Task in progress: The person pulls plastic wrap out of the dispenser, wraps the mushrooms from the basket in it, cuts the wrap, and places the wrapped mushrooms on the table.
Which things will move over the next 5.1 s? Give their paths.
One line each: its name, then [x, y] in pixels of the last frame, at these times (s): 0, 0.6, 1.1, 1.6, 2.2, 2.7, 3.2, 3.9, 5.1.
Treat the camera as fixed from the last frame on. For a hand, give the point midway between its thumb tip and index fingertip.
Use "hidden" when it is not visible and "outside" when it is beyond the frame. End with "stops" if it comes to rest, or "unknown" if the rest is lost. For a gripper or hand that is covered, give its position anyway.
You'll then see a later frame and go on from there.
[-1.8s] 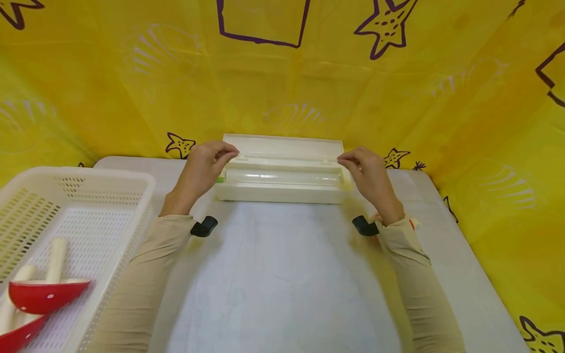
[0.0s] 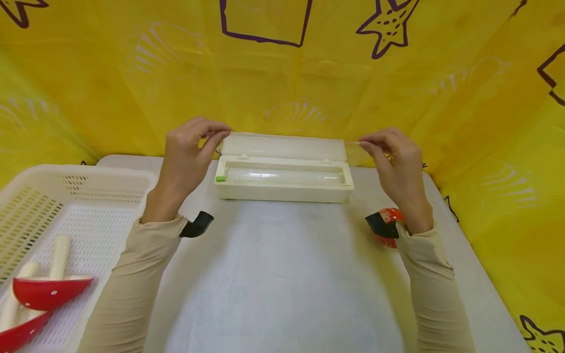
clear plastic wrap sheet: [291, 153] [292, 157] [292, 169] [291, 195] [287, 219] [286, 228] [283, 233] stops
left hand: [223, 132] [221, 138] [216, 161] [214, 211] [213, 255] [218, 272] [218, 279] [221, 286] [221, 280]
right hand: [359, 141] [369, 151] [373, 171] [370, 218] [358, 255] [349, 267] [341, 275] [333, 281] [334, 281]

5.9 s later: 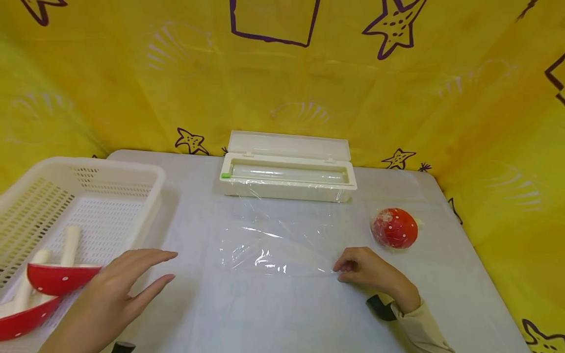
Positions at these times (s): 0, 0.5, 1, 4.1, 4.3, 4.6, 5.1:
red spotted toy mushroom: [24, 311] [24, 311] [24, 311] [86, 275] [99, 270] [109, 262] [165, 252]
left hand: [175, 272] [104, 277] [70, 290] [71, 292] [80, 286] [92, 287] [149, 283]

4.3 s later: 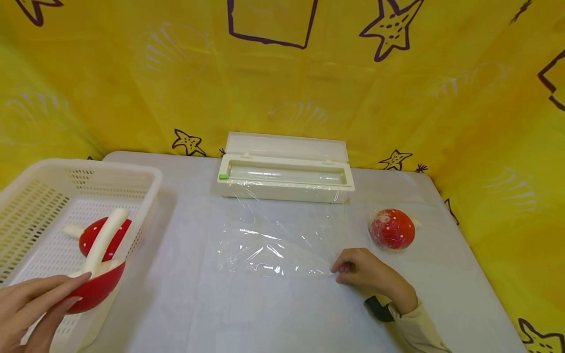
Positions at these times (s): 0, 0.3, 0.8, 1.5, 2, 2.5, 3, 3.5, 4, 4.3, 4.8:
red spotted toy mushroom: [95, 273] [105, 265] [163, 256] [218, 244] [242, 234] [265, 226] [280, 227] [281, 229] [279, 224] stops
left hand: [75, 289] [88, 290] [146, 286] [202, 263] [229, 247] [251, 235] [273, 241] [272, 225] [266, 220] stops

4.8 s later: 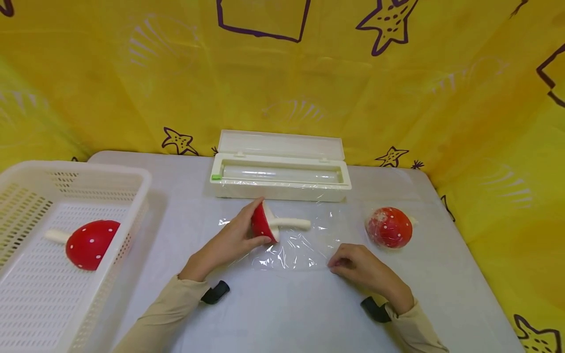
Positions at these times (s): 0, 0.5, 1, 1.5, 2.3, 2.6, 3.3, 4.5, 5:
clear plastic wrap sheet: [284, 234] [285, 235] [285, 235] [284, 235] [283, 234] [284, 231] [284, 215] [284, 204] [284, 204]
red spotted toy mushroom: [272, 223] [272, 223] [271, 222] [270, 225] [270, 225] [270, 225] [271, 220] [269, 206] [269, 206]
left hand: [263, 221] [261, 221] [257, 219] [244, 223] [218, 267] [218, 264] [219, 238] [224, 195] [231, 189]
right hand: [328, 273] [328, 274] [328, 274] [327, 274] [327, 270] [331, 269] [333, 251] [329, 195] [320, 186]

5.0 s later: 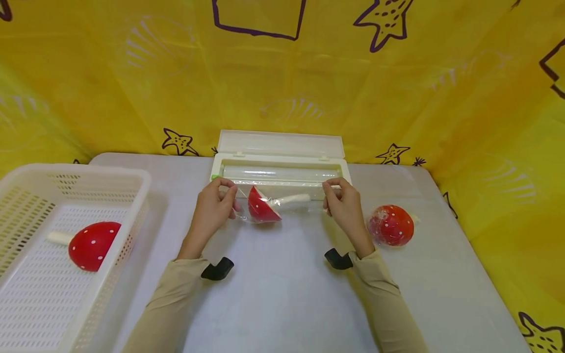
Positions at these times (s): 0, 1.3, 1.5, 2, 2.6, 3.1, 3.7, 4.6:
red spotted toy mushroom: [269, 205] [271, 212] [271, 211] [277, 198] [277, 195] [274, 200] [276, 197] [277, 194]
left hand: [231, 189] [248, 197] [245, 198] [252, 194] [254, 192] [267, 200] [264, 192] [266, 197]
right hand: [320, 185] [292, 211] [296, 213] [302, 205] stops

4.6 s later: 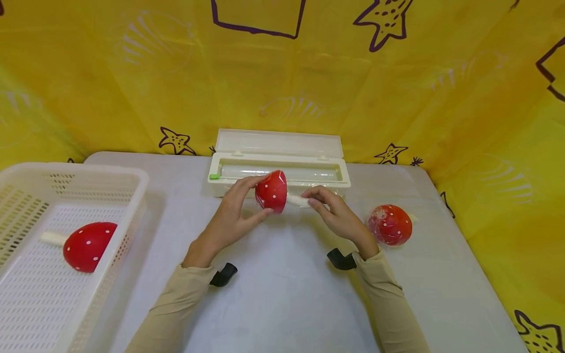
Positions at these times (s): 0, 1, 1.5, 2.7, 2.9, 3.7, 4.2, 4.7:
clear plastic wrap sheet: [289, 194] [289, 195] [290, 194] [287, 176] [287, 174] [287, 168] [287, 165] [289, 164]
red spotted toy mushroom: [276, 193] [275, 196] [278, 194] [276, 166] [278, 162] [280, 149] [281, 140] [281, 137]
left hand: [265, 196] [269, 199] [272, 196] [272, 167] [275, 164] [276, 151] [278, 143] [277, 139]
right hand: [303, 201] [301, 202] [301, 200] [301, 174] [303, 170] [305, 156] [308, 148] [313, 146]

